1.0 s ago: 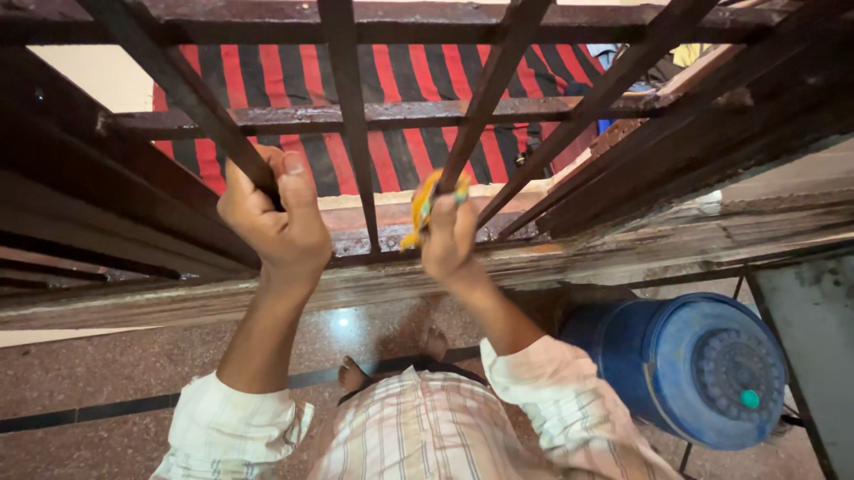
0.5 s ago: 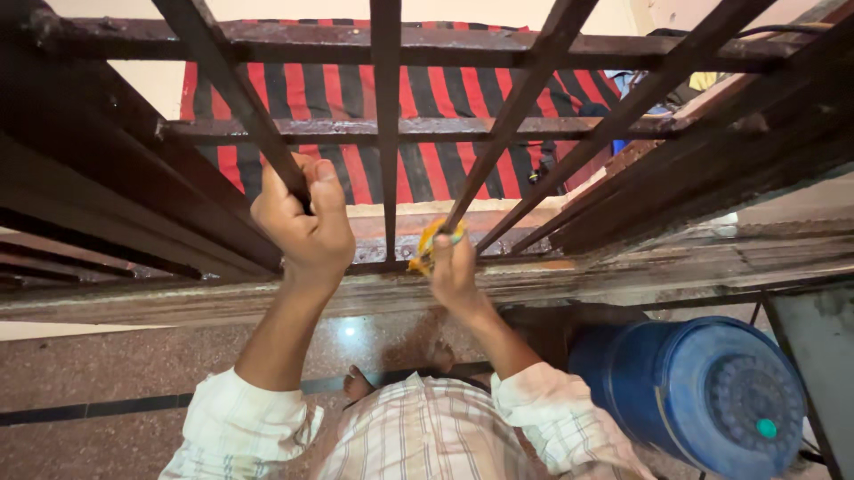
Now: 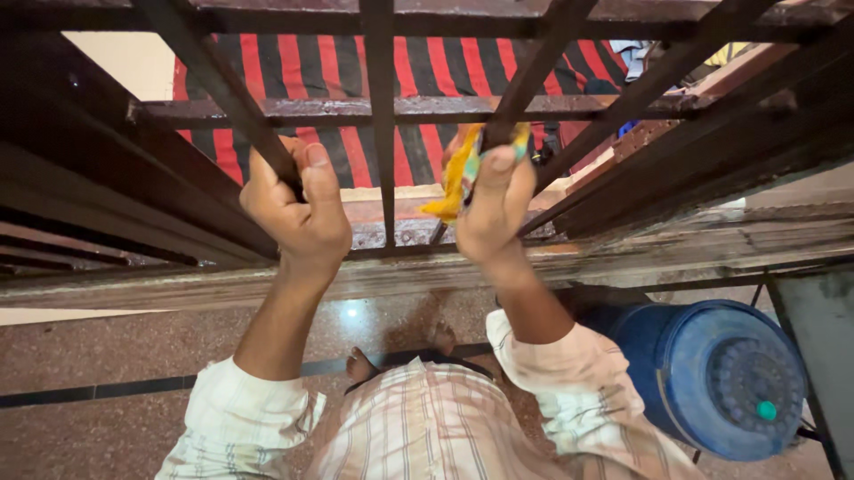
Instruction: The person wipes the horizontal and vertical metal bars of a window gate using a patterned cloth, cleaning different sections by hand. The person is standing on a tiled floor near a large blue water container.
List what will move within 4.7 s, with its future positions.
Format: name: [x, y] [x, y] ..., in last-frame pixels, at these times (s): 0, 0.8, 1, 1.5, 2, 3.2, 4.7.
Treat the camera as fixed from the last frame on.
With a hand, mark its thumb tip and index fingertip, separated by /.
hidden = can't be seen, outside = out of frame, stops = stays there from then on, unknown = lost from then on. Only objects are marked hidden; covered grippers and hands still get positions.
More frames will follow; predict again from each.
yellow patterned cloth: [470, 165] [445, 196] [466, 172] [434, 232] [455, 191] [455, 204] [467, 172]
left hand: [313, 152]/[310, 165] [314, 151]/[308, 161] [315, 153]/[311, 165] [317, 150]/[310, 162] [319, 153]/[313, 164] [329, 161]/[321, 166] [324, 156]/[316, 167]
right hand: [510, 163]/[467, 144] [466, 189]/[447, 176] [505, 143]/[467, 135] [437, 233]/[428, 233] [478, 195]/[451, 176] [482, 206]/[456, 182] [521, 146]/[478, 145]

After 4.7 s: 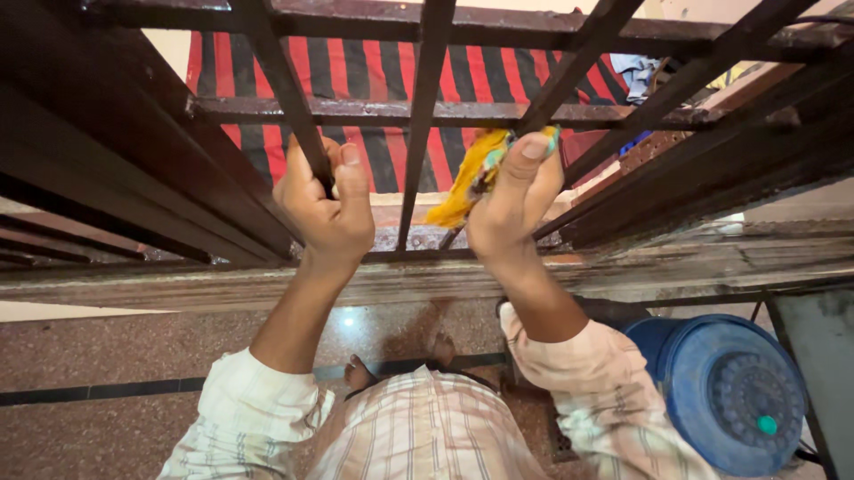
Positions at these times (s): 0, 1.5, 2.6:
right hand: [538, 143]/[494, 143] [514, 172]/[480, 152] [534, 153]/[486, 138]

